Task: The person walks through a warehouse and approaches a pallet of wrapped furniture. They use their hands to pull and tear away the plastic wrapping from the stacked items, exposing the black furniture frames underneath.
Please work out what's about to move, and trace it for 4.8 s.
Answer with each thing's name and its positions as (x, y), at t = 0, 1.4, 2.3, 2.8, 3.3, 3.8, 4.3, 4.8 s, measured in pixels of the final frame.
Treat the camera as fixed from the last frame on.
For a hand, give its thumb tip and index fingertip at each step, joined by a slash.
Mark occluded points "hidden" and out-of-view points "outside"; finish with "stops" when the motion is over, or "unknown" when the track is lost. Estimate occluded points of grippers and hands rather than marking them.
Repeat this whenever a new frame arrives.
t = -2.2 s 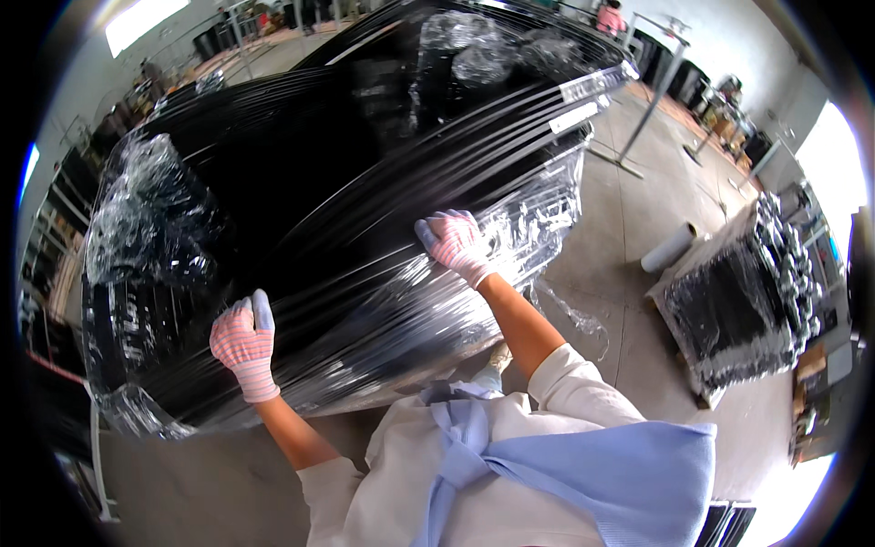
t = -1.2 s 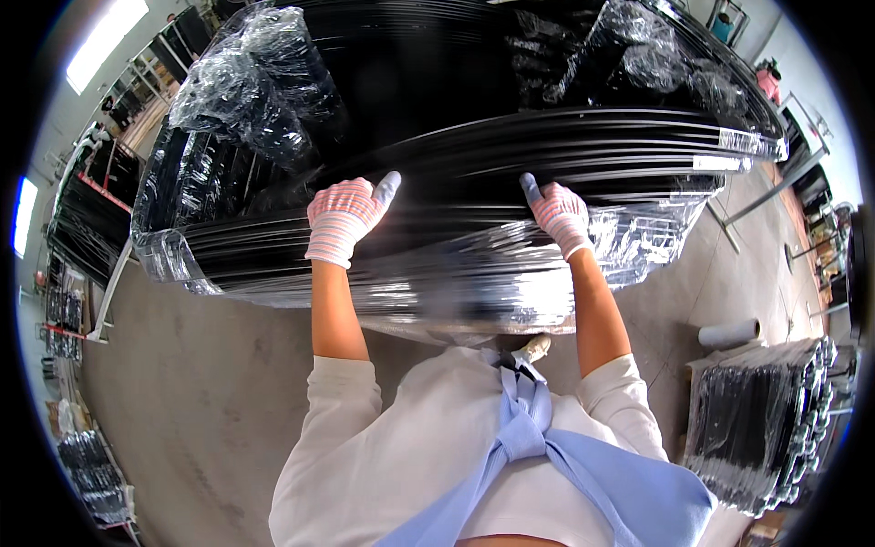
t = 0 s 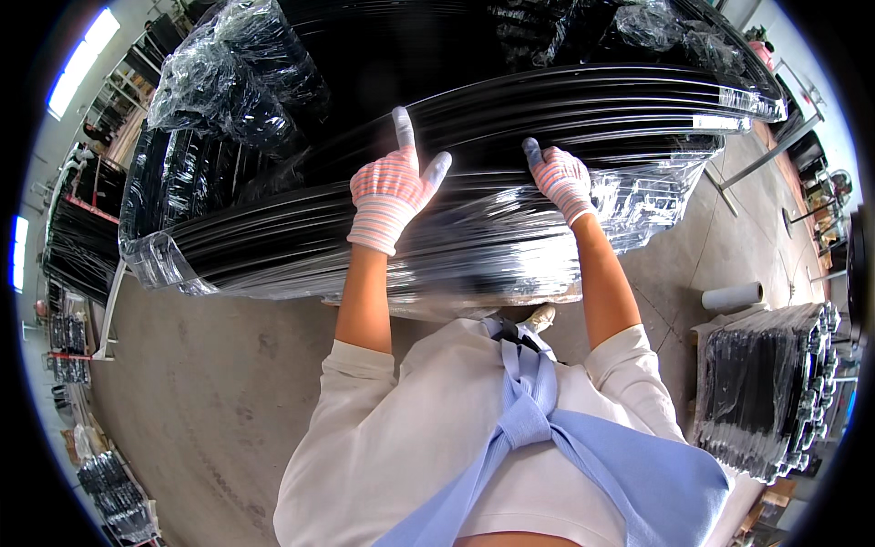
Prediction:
left hand: (447, 159)/(392, 110) (454, 227)/(435, 189) (274, 531)/(272, 528) outside outside outside outside unknown
right hand: (526, 142)/(542, 169) (448, 204)/(449, 172) (193, 471)/(185, 460) (196, 541)/(198, 536) outside outside unknown

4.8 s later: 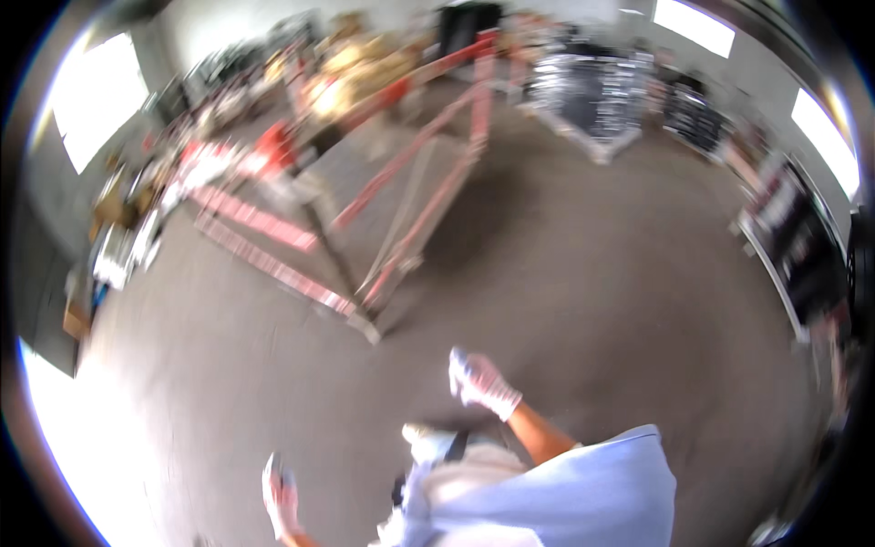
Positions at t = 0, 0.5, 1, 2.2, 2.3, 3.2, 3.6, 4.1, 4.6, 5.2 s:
left hand: (283, 468)/(274, 456) (218, 451)/(217, 452) (161, 264)/(163, 261) (153, 183)/(154, 183) (146, 192)/(146, 192) (149, 163)/(150, 163) (144, 169)/(144, 170) (147, 146)/(148, 147) (157, 138)/(158, 139) (151, 137)/(151, 137)
right hand: (450, 358)/(458, 386) (217, 265)/(225, 275) (217, 210)/(212, 211) (173, 157)/(171, 158) (166, 154)/(165, 155) (170, 143)/(168, 143) (158, 137)/(157, 137) (162, 131)/(161, 132) (169, 117)/(170, 120) (161, 121)/(161, 123)

